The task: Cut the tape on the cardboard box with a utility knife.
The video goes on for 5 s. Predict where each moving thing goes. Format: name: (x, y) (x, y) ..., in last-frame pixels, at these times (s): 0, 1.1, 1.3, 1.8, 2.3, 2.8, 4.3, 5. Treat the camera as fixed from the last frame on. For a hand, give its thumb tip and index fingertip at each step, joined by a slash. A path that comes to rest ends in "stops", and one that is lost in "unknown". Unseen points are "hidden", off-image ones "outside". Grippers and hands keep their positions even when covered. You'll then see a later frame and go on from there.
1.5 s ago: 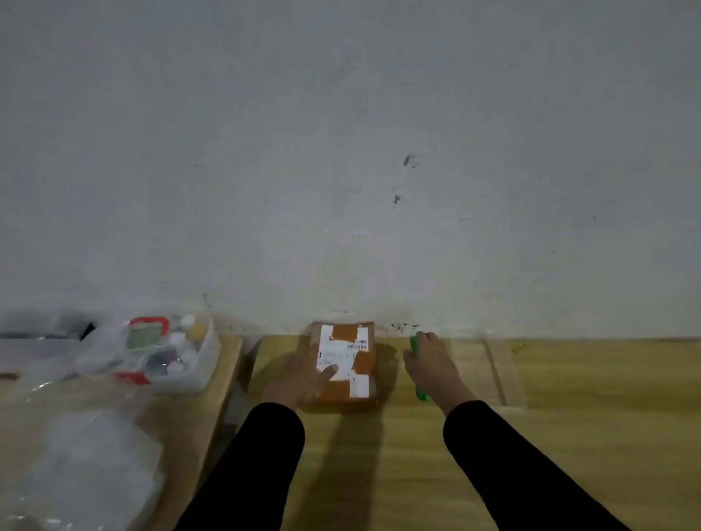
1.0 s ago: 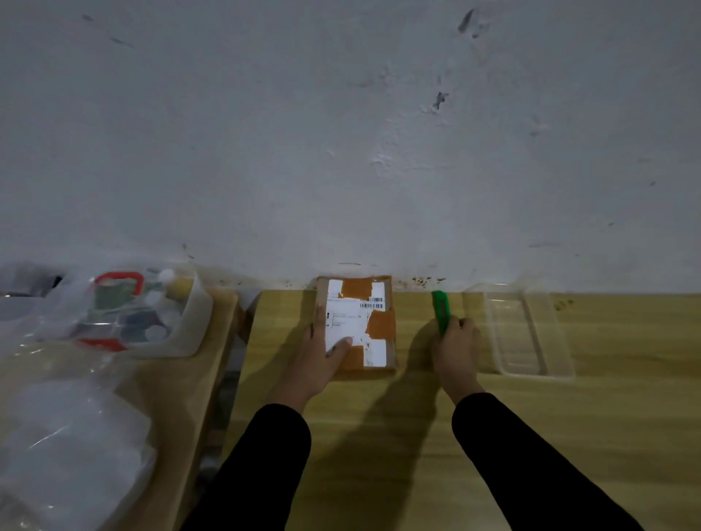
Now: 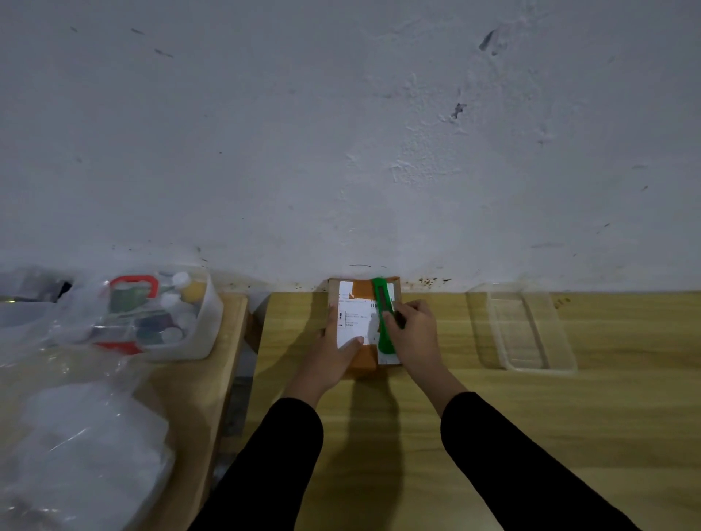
cardboard box with orange tape and white label: (365, 324) (448, 495) (443, 500) (386, 473) (386, 476) (386, 473) (387, 471) (397, 477)
green utility knife: (384, 314) (476, 477) (477, 468) (462, 441) (451, 432) (452, 426) (482, 466) (502, 465)
left hand: (363, 332)/(339, 298) outside/(393, 469) outside/(390, 475) (348, 483)/(310, 452) (364, 490)/(314, 453) (363, 486)/(312, 450) (361, 485)/(309, 459) (369, 466)/(328, 422)
right hand: (389, 310)/(395, 297) (469, 498)/(495, 445) (484, 494)/(489, 449) (482, 475)/(463, 431) (470, 449)/(457, 417) (470, 443)/(454, 417) (512, 480)/(490, 462) (525, 490)/(513, 451)

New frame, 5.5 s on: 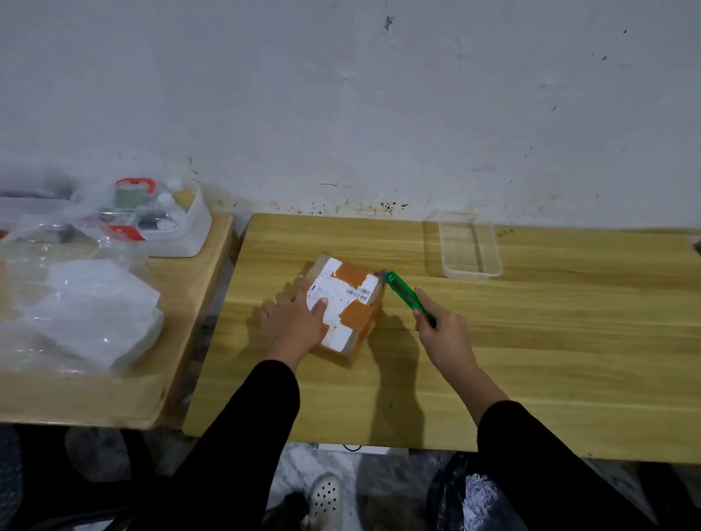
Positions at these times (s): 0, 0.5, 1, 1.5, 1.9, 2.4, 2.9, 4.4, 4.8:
cardboard box with orange tape and white label: (342, 308) (352, 314) (354, 315) (353, 316) (353, 316) (353, 316) (354, 318) (358, 330) (361, 308)
green utility knife: (409, 297) (410, 313) (403, 303) (409, 309) (413, 313) (408, 306) (412, 327) (435, 329) (430, 294)
left hand: (321, 298)/(297, 275) (339, 323)/(309, 295) (340, 321)/(309, 295) (340, 319)/(309, 296) (340, 321)/(309, 297) (339, 321)/(308, 296) (339, 322)/(308, 299) (362, 310)/(344, 275) (363, 288)/(342, 260)
right hand: (416, 310)/(416, 285) (413, 321)/(407, 299) (408, 317)/(406, 288) (417, 320)/(413, 294) (421, 323)/(415, 299) (415, 314)/(410, 291) (422, 333)/(410, 311) (444, 344)/(439, 319) (438, 307)/(437, 282)

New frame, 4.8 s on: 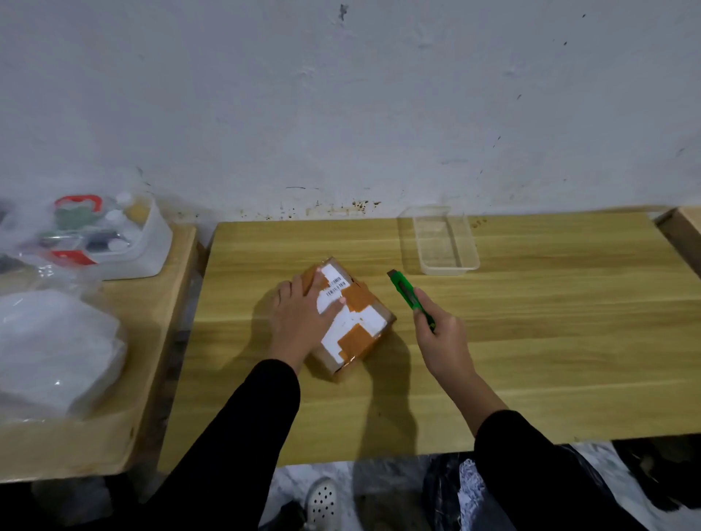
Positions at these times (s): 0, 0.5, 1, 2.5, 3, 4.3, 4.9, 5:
cardboard box with orange tape and white label: (341, 316) (336, 312) (336, 314) (346, 319) (347, 323) (342, 327) (322, 308) (316, 305)
green utility knife: (410, 297) (404, 303) (404, 302) (406, 319) (408, 331) (430, 321) (401, 291) (396, 280)
left hand: (341, 295)/(316, 267) (317, 321)/(284, 299) (317, 321)/(284, 299) (323, 324)/(292, 302) (323, 325)/(294, 303) (312, 347)/(284, 321) (273, 304)/(256, 290) (268, 295)/(254, 281)
right hand: (419, 310)/(416, 284) (414, 316)/(410, 292) (415, 316)/(407, 292) (420, 339)/(405, 313) (421, 360)/(413, 329) (438, 340)/(438, 312) (401, 308)/(406, 280) (394, 289)/(400, 267)

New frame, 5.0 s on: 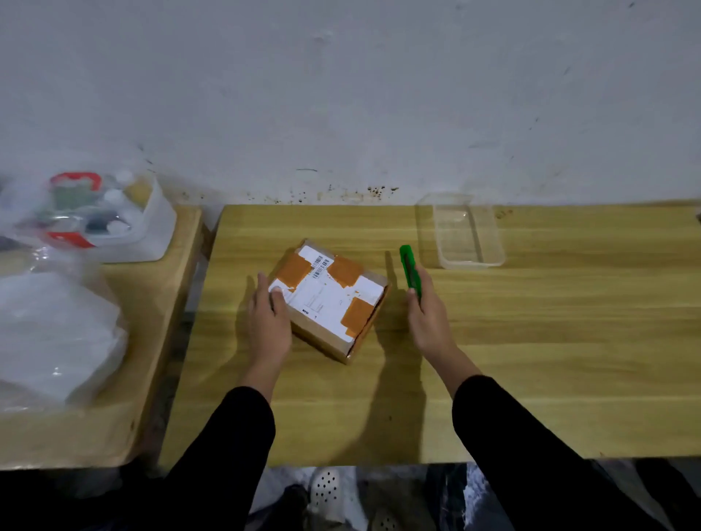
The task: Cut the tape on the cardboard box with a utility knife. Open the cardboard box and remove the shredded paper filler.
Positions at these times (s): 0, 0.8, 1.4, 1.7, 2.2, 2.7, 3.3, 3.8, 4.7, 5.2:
cardboard box with orange tape and white label: (326, 299) (326, 290) (325, 287) (322, 290) (332, 326) (345, 346) (340, 330) stops
green utility knife: (412, 274) (388, 224) (391, 231) stops
bunch of white shredded paper: hidden hidden hidden hidden hidden (342, 372) (339, 339) stops
left hand: (276, 287)/(261, 271) (272, 266)/(263, 247) (272, 272)/(254, 253) (312, 328)/(282, 303) (283, 350)/(260, 327) (280, 358)/(276, 336) (282, 355)/(275, 330) (282, 343)/(271, 319) (337, 364)/(321, 312) (340, 375)/(329, 315)
right hand: (411, 285)/(418, 261) (387, 233)/(397, 216) (347, 224)/(343, 214) (326, 242)/(318, 226) (382, 320)/(396, 298) (392, 361)/(393, 342) (362, 267)/(371, 239) (376, 295)/(384, 267) (349, 365)/(331, 301) (353, 366)/(338, 311)

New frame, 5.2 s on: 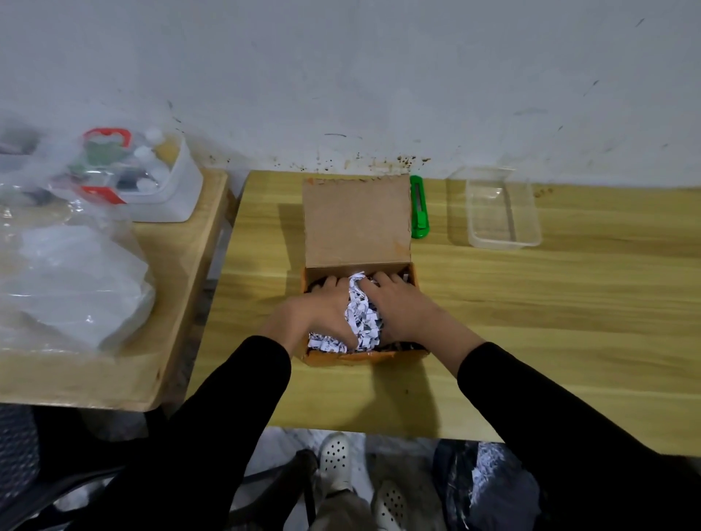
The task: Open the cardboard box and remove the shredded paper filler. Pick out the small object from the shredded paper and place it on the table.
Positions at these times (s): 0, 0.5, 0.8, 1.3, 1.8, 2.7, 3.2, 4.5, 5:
bunch of white shredded paper: (361, 314) (361, 315) (363, 317) (368, 311) (417, 270) (550, 334) (554, 338) (542, 332) (542, 332)
left hand: (359, 345)/(350, 286) (352, 352)/(348, 292) (346, 349)/(348, 288) (351, 339)/(352, 273) (408, 305)/(416, 226) (552, 344)/(560, 287) (534, 293)/(537, 261) (306, 282)/(305, 261) (307, 283)/(306, 261)
right hand: (371, 338)/(359, 282) (366, 334)/(356, 285) (369, 338)/(359, 288) (380, 331)/(364, 271) (426, 281)/(422, 231) (553, 361)/(580, 302) (590, 329)/(592, 283) (386, 322)/(369, 336) (364, 347)/(349, 350)

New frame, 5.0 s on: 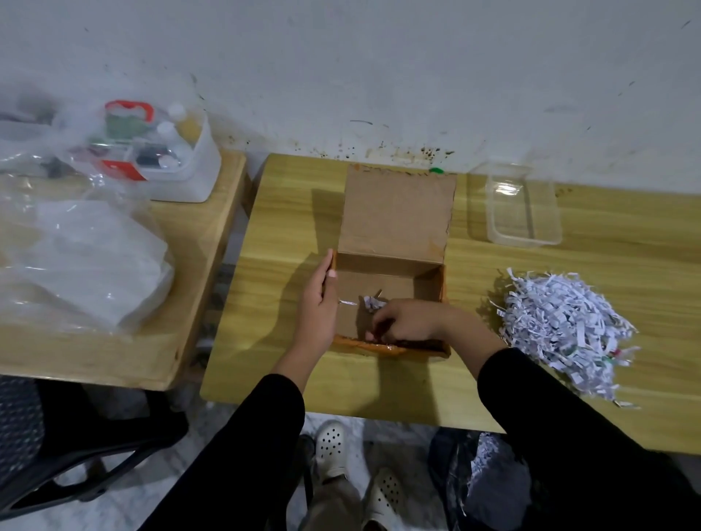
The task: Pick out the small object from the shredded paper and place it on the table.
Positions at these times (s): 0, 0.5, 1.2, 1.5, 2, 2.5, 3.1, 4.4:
bunch of white shredded paper: (564, 330) (564, 330) (564, 330) (564, 330) (564, 330) (575, 331) (586, 333) (550, 326)
small clump of white paper scraps: (372, 303) (373, 301) (344, 311) (345, 310) (367, 291) hidden hidden hidden
small pack of mint-green batteries: hidden hidden hidden hidden hidden hidden (599, 320) (644, 280)
left hand: (331, 271)/(329, 249) (333, 270)/(330, 248) (332, 270)/(330, 248) (331, 270)/(330, 248) (332, 267)/(333, 251) (582, 315)/(585, 285) (566, 294)/(585, 262) (526, 306)/(523, 278)
right hand: (385, 337)/(369, 339) (386, 301)/(380, 284) (338, 324)/(334, 299) (338, 313)/(332, 306) (362, 297)/(360, 290) (582, 292)/(578, 276) (642, 317)/(632, 295) (642, 263)/(641, 250)

